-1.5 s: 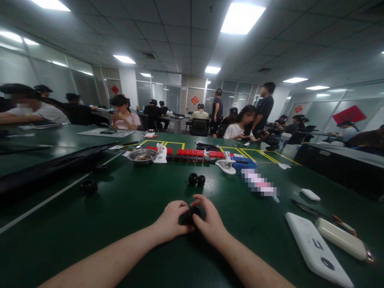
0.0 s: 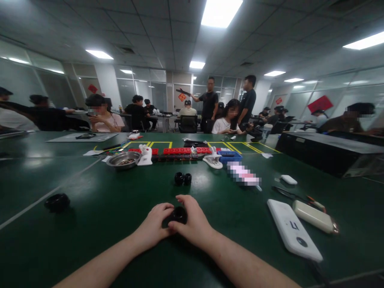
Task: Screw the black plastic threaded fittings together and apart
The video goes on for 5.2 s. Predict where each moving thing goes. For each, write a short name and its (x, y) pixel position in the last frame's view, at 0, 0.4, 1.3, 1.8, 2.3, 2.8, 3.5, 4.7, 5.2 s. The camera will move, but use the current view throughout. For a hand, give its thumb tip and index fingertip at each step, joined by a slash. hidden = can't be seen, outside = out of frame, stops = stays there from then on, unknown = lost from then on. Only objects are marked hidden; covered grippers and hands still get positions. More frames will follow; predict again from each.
right hand: (174, 223)/(176, 198) (176, 222)/(178, 199) (180, 219)/(179, 197) (178, 216)/(182, 197) (177, 216)/(181, 194) (178, 218)/(181, 194) stops

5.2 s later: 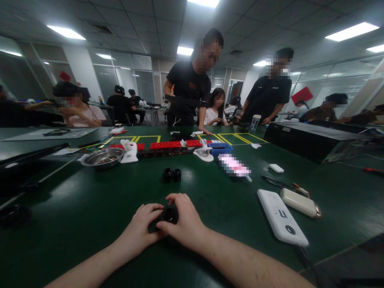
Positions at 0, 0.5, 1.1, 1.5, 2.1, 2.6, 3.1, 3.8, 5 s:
black plastic threaded fitting: (166, 218) (166, 218) (166, 218) (166, 219) (146, 215) (58, 220) (34, 218) stops
black plastic threaded fitting: (168, 174) (168, 174) (168, 174) (168, 174) (168, 174) (168, 174) (168, 174) (168, 174) (158, 219)
left hand: (165, 230)/(168, 215) (165, 231)/(168, 215) (165, 230)/(168, 215) (164, 229)/(167, 213) (150, 220)/(142, 210) (74, 219)/(55, 226) unknown
right hand: (162, 224)/(166, 200) (161, 225)/(166, 197) (164, 223)/(166, 198) (166, 224)/(163, 196) (171, 211)/(172, 189) (171, 212)/(170, 193) (173, 212)/(171, 196) (175, 210)/(172, 195) (159, 235)/(159, 211)

